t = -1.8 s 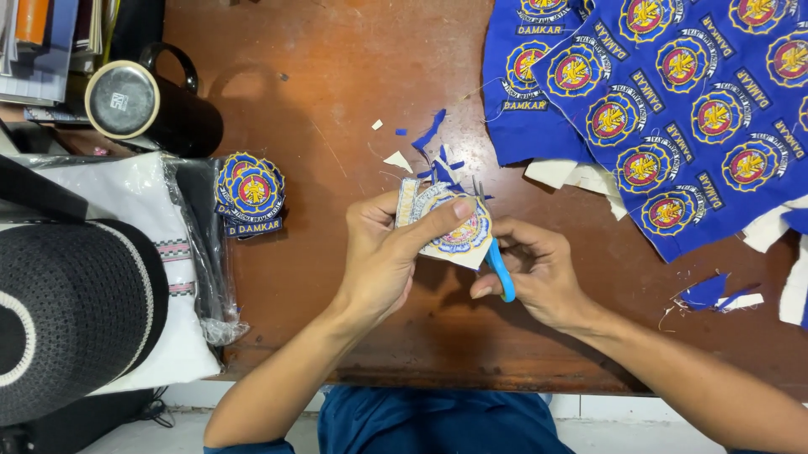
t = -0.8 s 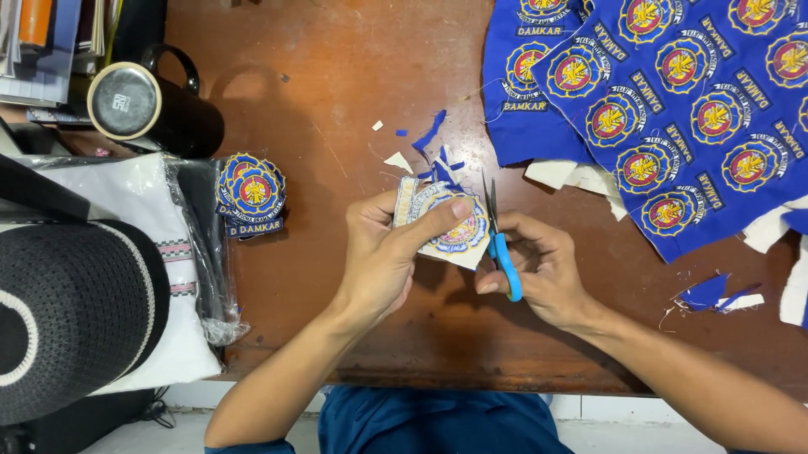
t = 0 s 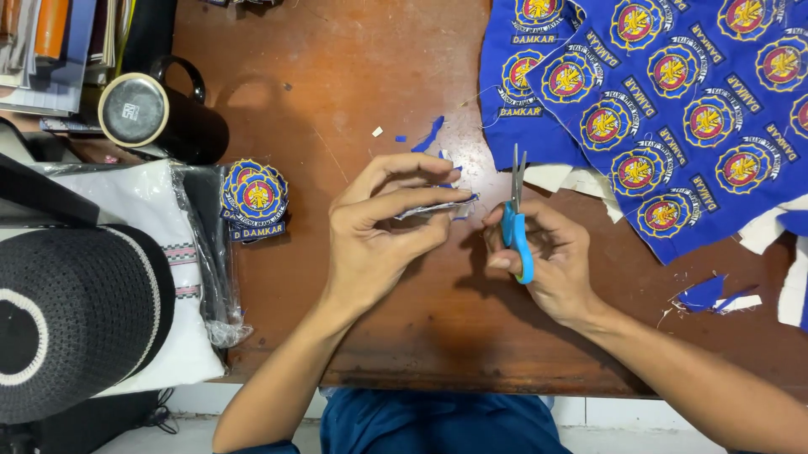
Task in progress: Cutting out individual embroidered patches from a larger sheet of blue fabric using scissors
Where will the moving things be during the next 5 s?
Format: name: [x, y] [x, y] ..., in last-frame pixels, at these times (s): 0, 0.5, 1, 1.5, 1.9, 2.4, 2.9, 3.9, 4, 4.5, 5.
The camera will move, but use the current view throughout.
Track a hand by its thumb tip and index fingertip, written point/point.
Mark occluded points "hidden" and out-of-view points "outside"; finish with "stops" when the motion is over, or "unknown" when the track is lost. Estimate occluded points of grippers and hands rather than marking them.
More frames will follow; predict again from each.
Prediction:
blue embroidered DAMKAR patch piece: [433, 206] [432, 190] [427, 170] [415, 196] [411, 198] [403, 198] [399, 199] stops
blue-handled scissors: [515, 221] [510, 223] [493, 235] [486, 239] [481, 243] [477, 242] [475, 241] stops
left hand: [458, 209]/[457, 190] [399, 225]/[453, 194] [450, 200]/[444, 164] [443, 199]/[429, 170] [439, 199]/[432, 182] [430, 196]/[426, 186] [432, 199]/[423, 198] [432, 201]/[422, 189] stops
right hand: [484, 254]/[488, 219] [487, 266]/[490, 228] [474, 281]/[479, 237] [472, 291]/[472, 244] [469, 296]/[468, 251] [468, 299]/[463, 253] [464, 298]/[462, 254] [456, 282]/[475, 234] [457, 280]/[474, 234] [455, 287]/[468, 236] [455, 279]/[474, 235]

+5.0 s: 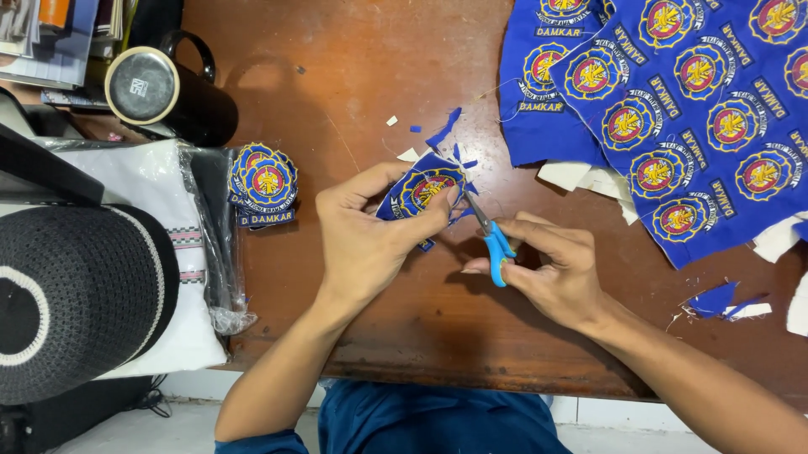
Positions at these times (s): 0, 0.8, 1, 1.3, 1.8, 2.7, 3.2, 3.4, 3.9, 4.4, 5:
left hand: [455, 194]/[445, 181] [455, 190]/[446, 180] [457, 191]/[447, 179] [456, 192]/[444, 183] [459, 190]/[446, 177] [461, 190]/[447, 177] [464, 192]/[450, 179] [468, 192]/[453, 177] [467, 187]/[450, 190] [467, 188]/[454, 197] [460, 199]/[446, 206]
right hand: [469, 275]/[491, 230] [469, 282]/[482, 233] [468, 281]/[482, 234] [467, 276]/[485, 242] [467, 284]/[477, 241] [466, 282]/[477, 239] [467, 277]/[475, 236] [470, 278]/[478, 237] [472, 267]/[485, 232] stops

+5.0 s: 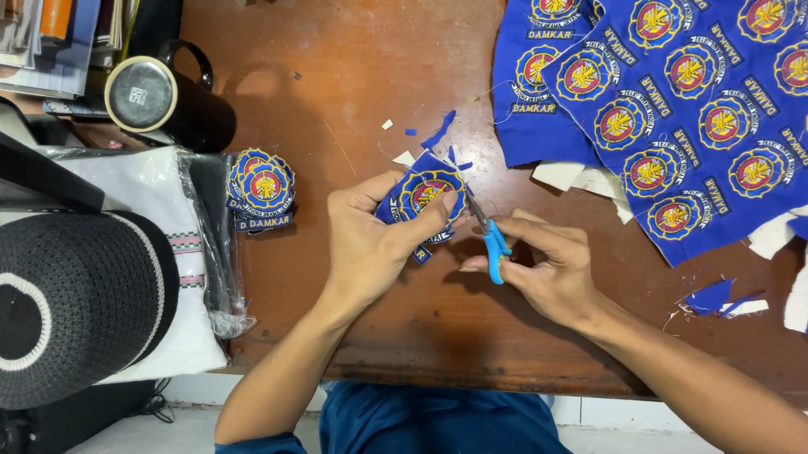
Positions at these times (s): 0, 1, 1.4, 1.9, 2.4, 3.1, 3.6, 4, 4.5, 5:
left hand: [453, 200]/[439, 208] [456, 200]/[442, 207] [458, 196]/[446, 204] [453, 196]/[441, 201] [459, 199]/[448, 201] [461, 200]/[447, 203] [478, 196]/[465, 202] [476, 193]/[463, 199] [467, 197]/[456, 197] [458, 201]/[448, 205]

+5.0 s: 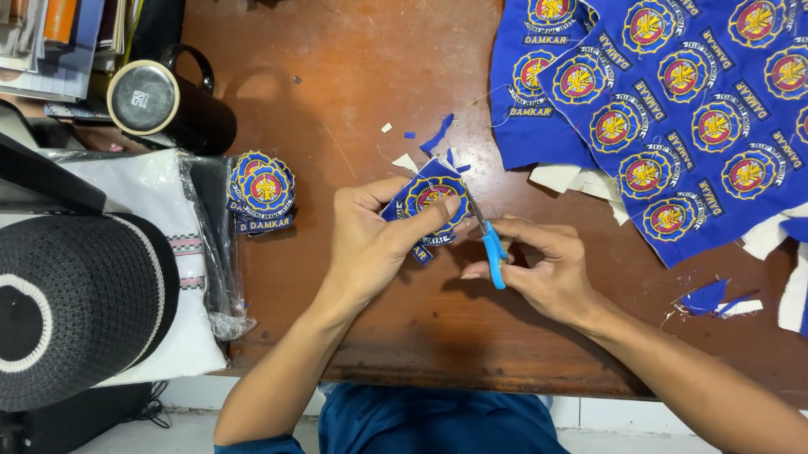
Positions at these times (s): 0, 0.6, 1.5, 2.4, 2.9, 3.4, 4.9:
blue embroidered DAMKAR patch piece: [428, 204] [425, 205] [425, 203] [416, 200] [423, 185] stops
left hand: [457, 202]/[447, 206] [459, 204]/[447, 208] [449, 187]/[452, 186] [452, 211]/[434, 165] [456, 204]/[440, 189] [453, 194]/[435, 178] [459, 201]/[443, 176]
right hand: [465, 268]/[473, 237] [458, 264]/[466, 233] [459, 273]/[469, 235] [482, 284]/[479, 245] [482, 290]/[474, 253] stops

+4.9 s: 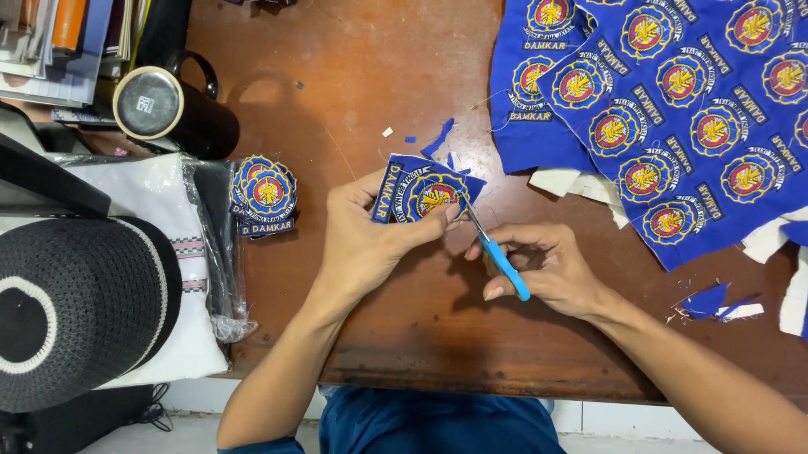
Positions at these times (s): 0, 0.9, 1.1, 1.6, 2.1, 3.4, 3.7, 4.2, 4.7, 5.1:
blue embroidered DAMKAR patch piece: [424, 193] [422, 192] [426, 197] [427, 197] [427, 196] [436, 200] stops
left hand: [458, 206]/[443, 181] [456, 210]/[439, 188] [459, 219]/[442, 190] [458, 218]/[441, 188] [458, 216]/[442, 187] [469, 214]/[449, 188] [469, 212]/[450, 189] [459, 209]/[444, 198] stops

